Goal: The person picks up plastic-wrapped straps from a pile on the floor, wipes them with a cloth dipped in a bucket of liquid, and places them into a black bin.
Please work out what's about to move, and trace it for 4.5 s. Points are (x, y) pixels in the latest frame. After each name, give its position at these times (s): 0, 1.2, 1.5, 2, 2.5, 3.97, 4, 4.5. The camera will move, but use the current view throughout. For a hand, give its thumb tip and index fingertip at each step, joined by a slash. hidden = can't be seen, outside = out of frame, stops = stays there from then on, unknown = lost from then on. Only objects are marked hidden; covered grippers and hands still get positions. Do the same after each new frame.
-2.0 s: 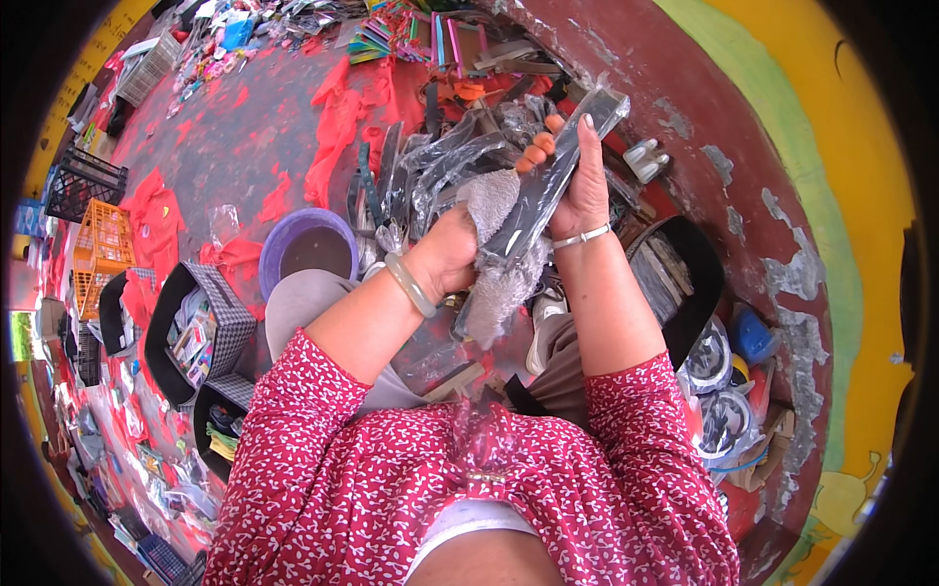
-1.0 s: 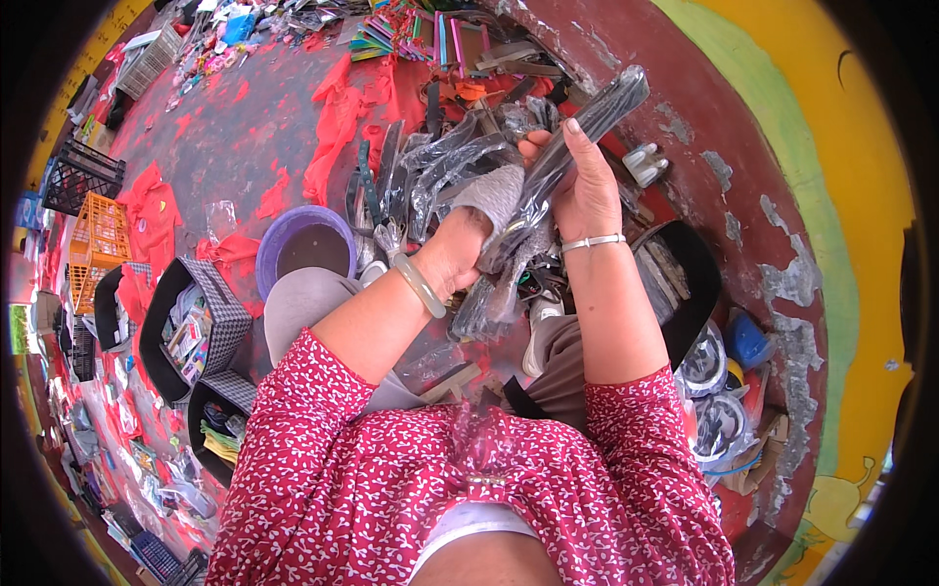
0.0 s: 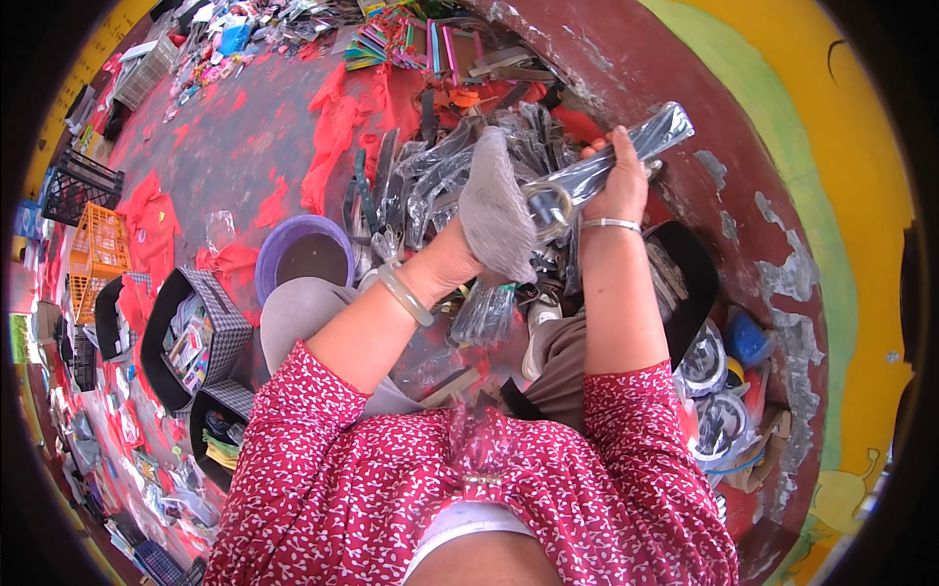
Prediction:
plastic-wrapped black strap: (594, 173) (563, 184) (563, 173) (534, 180) (545, 197) (560, 181) (568, 178) (565, 168)
gray cloth: (494, 208) (467, 229) (473, 191) (488, 211) (487, 223) (460, 202) (461, 202) (482, 200)
left hand: (523, 224)/(527, 194) (469, 180)/(512, 205) (509, 206)/(516, 190) (517, 194)/(538, 189) (512, 200)/(534, 210) (469, 170)/(495, 176) (469, 173)/(493, 175) (488, 186)/(492, 164)
right hand: (617, 128)/(611, 138) (600, 126)/(590, 136) (578, 125)/(567, 134) (550, 132)/(544, 137) (573, 133)/(560, 143) (596, 134)/(586, 144) (605, 134)/(594, 143) (605, 143)/(590, 147)

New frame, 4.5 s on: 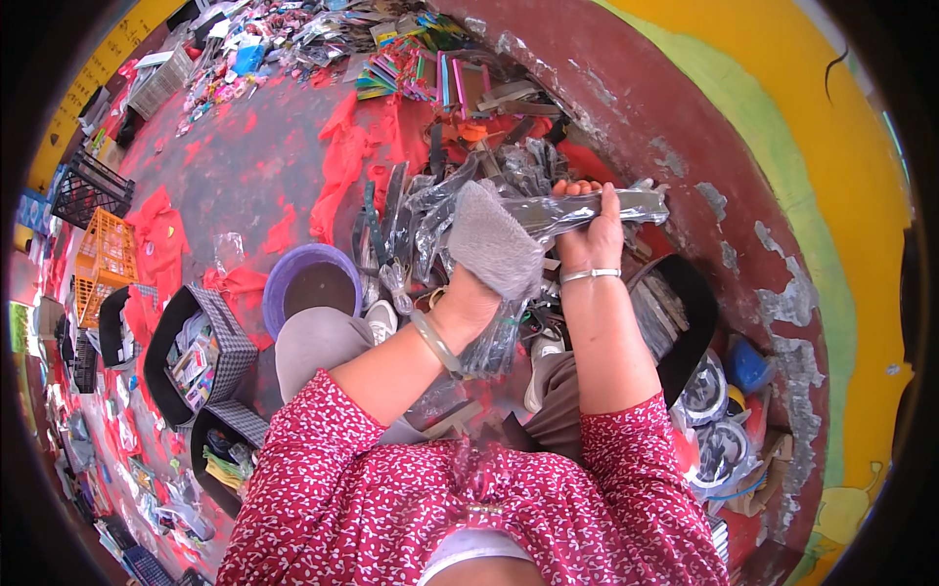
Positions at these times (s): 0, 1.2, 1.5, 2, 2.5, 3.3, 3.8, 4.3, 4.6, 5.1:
plastic-wrapped black strap: (572, 211) (562, 192) (546, 187) (543, 198) (414, 148) (383, 146) (372, 200) (386, 207) (386, 213) (380, 213)
gray cloth: (493, 242) (487, 259) (472, 242) (490, 245) (421, 208) (402, 210) (304, 185) (280, 174) (268, 181) (274, 180)
left hand: (499, 229)/(503, 207) (517, 247)/(522, 230) (500, 223)/(510, 214) (516, 241)/(523, 215) (427, 181)/(432, 174) (429, 188)/(442, 170) (313, 153)/(324, 141) (286, 137)/(298, 120) (291, 145)/(292, 129) (264, 156)/(300, 136)
right hand: (610, 185)/(596, 189) (582, 166)/(544, 166) (558, 174)/(520, 181) (560, 170)/(520, 179) (481, 232)/(497, 210) (463, 262)/(463, 231) (458, 294)/(448, 262) (473, 294)/(465, 264) (472, 294)/(465, 265) (483, 280)/(468, 259)

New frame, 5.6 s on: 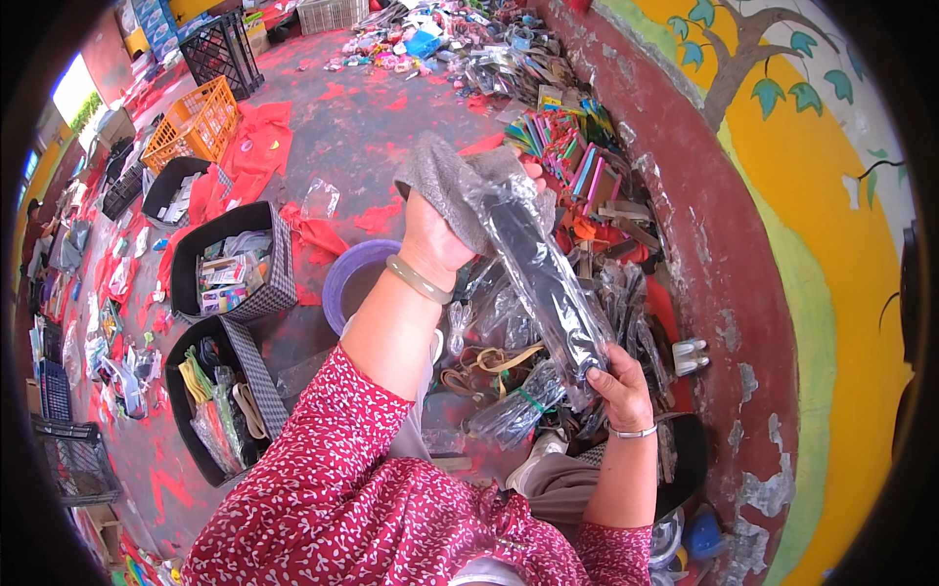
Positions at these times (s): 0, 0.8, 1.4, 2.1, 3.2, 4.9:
plastic-wrapped black strap: (540, 281) (538, 277) (541, 276) (552, 274) (644, 263) (572, 292)
gray cloth: (455, 188) (495, 181) (502, 188) (483, 201) (544, 272) (546, 269)
left hand: (445, 145)/(517, 152) (496, 171)/(514, 160) (510, 172)/(525, 175) (506, 182)/(548, 200) (577, 269)/(588, 247) (566, 244)/(582, 251)
right hand: (589, 369)/(585, 345) (570, 364)/(569, 352) (569, 360)/(568, 349) (567, 358)/(558, 344) (635, 339)/(629, 326) unknown

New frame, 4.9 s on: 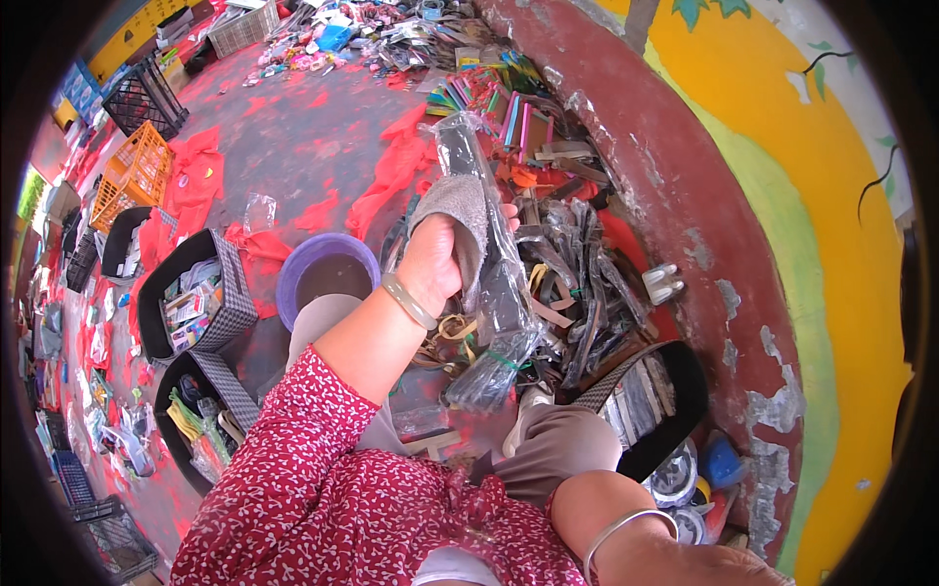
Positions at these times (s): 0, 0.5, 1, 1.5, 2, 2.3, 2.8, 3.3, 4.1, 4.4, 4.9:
plastic-wrapped black strap: (491, 234) (478, 226) (467, 221) (474, 204) (446, 167) (438, 194) (430, 239) (424, 213) (451, 220) (469, 180) (507, 194)
gray cloth: (458, 217) (446, 212) (432, 215) (435, 203) (406, 192) (331, 180) (379, 159) (332, 177) (410, 183) (472, 226) (468, 220)
left hand: (472, 186)/(494, 190) (462, 186)/(482, 189) (445, 185)/(472, 191) (443, 170)/(472, 170) (400, 146)/(450, 142) (337, 128)/(396, 113) (374, 137)/(399, 137) (319, 135)/(372, 119) (431, 164)/(445, 165) (502, 228)/(518, 229) (505, 220)/(520, 238)

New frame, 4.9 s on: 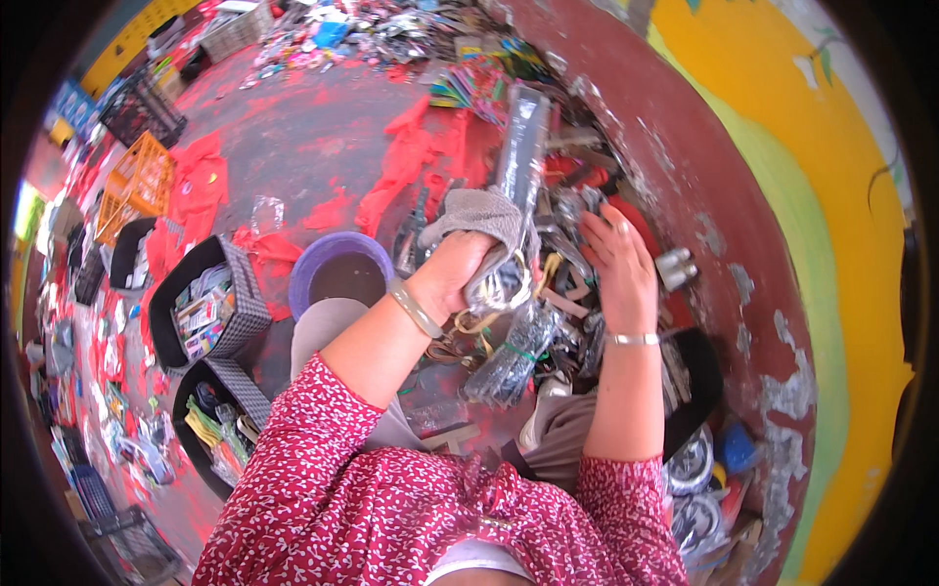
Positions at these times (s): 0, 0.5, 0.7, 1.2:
plastic-wrapped black strap: (516, 190) (616, 276) (626, 274) (671, 261)
gray cloth: (478, 220) (541, 341) (547, 318) (546, 295)
left hand: (516, 218)/(532, 235) (574, 324)/(579, 344) (568, 308)/(575, 320) (555, 296)/(558, 304)
right hand: (620, 223)/(602, 209) (648, 220)/(627, 222) (664, 220)/(640, 219) (682, 263)/(674, 252)

